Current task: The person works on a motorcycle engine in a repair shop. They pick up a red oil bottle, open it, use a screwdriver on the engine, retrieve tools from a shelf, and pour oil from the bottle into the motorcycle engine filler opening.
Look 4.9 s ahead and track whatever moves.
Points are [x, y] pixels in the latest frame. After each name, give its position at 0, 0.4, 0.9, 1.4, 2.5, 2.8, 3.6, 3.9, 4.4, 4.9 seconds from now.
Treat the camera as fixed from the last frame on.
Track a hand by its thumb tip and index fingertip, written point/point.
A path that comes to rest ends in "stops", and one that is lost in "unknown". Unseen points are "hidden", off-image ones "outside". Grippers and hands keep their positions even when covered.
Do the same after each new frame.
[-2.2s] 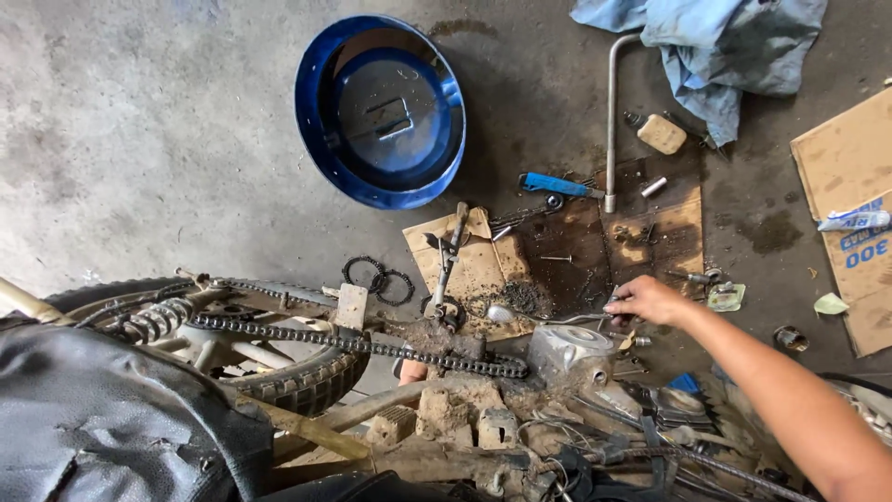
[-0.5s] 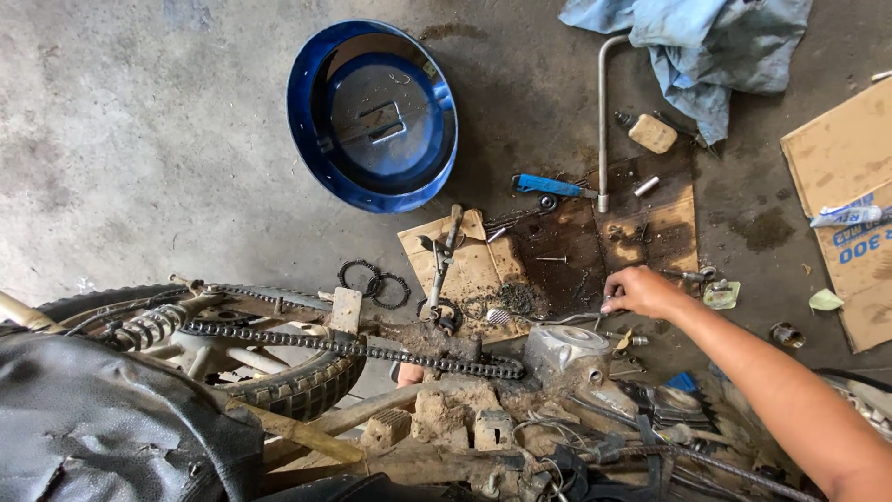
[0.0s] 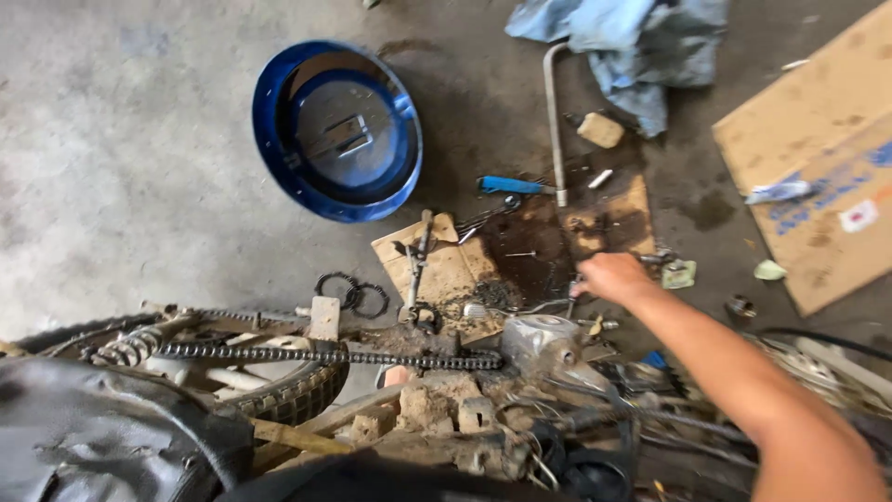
short thin metal rod: [574, 297] hidden hidden hidden hidden hidden outside outside outside outside
right hand: [573, 296]/[589, 283] [574, 292]/[588, 278] outside outside outside outside outside outside outside outside

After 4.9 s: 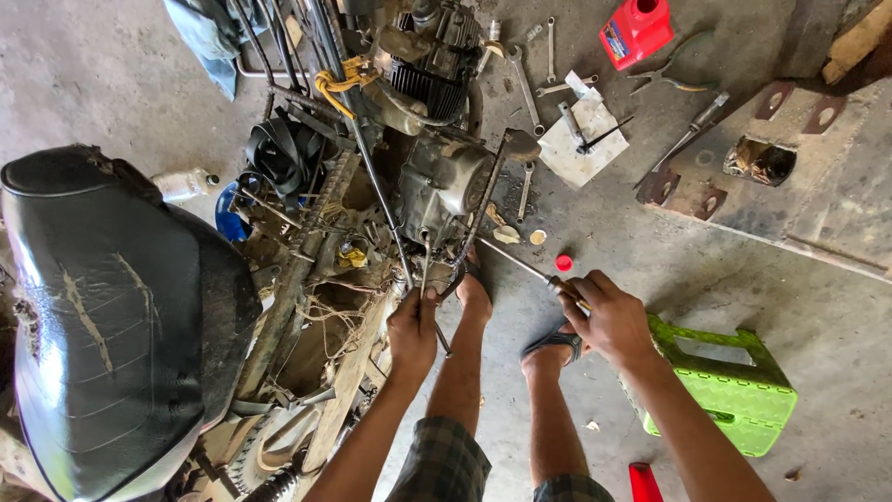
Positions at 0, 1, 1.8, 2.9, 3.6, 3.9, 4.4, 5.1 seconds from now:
long screwdriver with dark handle: [541, 276] [537, 277] [536, 275] [538, 278] [538, 276] [536, 274] [542, 276] [583, 290]
left hand: [430, 293]/[436, 303] [433, 271]/[428, 276] [434, 272]/[433, 275] [427, 274]/[420, 278] [435, 266]/[435, 267] [436, 265]/[432, 270] [433, 265]/[431, 270] [491, 299]/[483, 306]
right hand: [563, 298]/[568, 284] [561, 296]/[562, 292] [560, 296]/[561, 291] [566, 297]/[566, 292] [564, 296]/[567, 291] [565, 298]/[568, 294] [567, 300]/[570, 293] [599, 308]/[605, 320]

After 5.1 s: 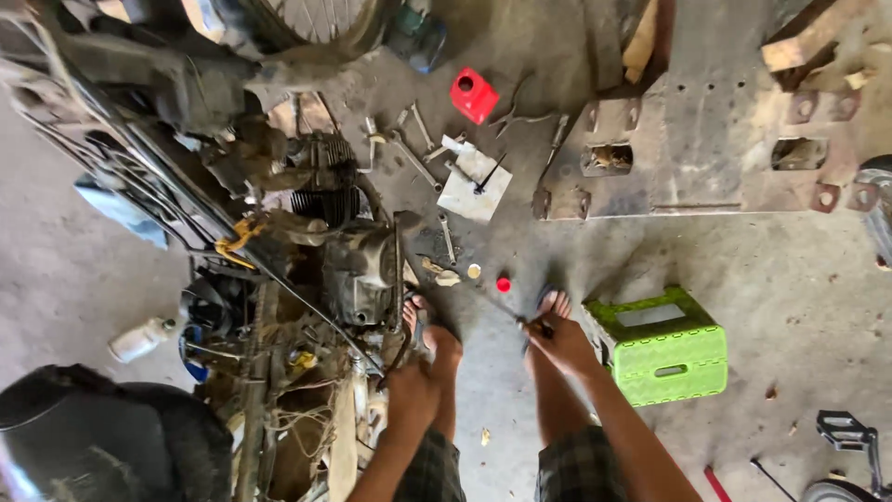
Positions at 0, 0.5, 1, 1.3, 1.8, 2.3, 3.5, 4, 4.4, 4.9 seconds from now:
red oil bottle: [474, 96] [474, 96] [473, 100] [481, 96] [483, 230] [438, 332] [412, 332] stops
long screwdriver with dark handle: [511, 314] [490, 241] [500, 237] [500, 237] [500, 237] hidden hidden hidden hidden hidden
left hand: [432, 355]/[430, 362] [490, 272]/[486, 275] [497, 306]/[491, 295] [468, 356]/[466, 350] [390, 355]/[380, 348] [402, 376]/[375, 350] [396, 367]/[372, 350] [397, 363]/[375, 347] stops
right hand: [522, 327]/[533, 334] [504, 253]/[511, 250] [469, 136]/[493, 82] [473, 119]/[484, 80] [489, 247]/[478, 208] [446, 345]/[417, 316] [416, 344]/[390, 307] [408, 347]/[386, 310] stops

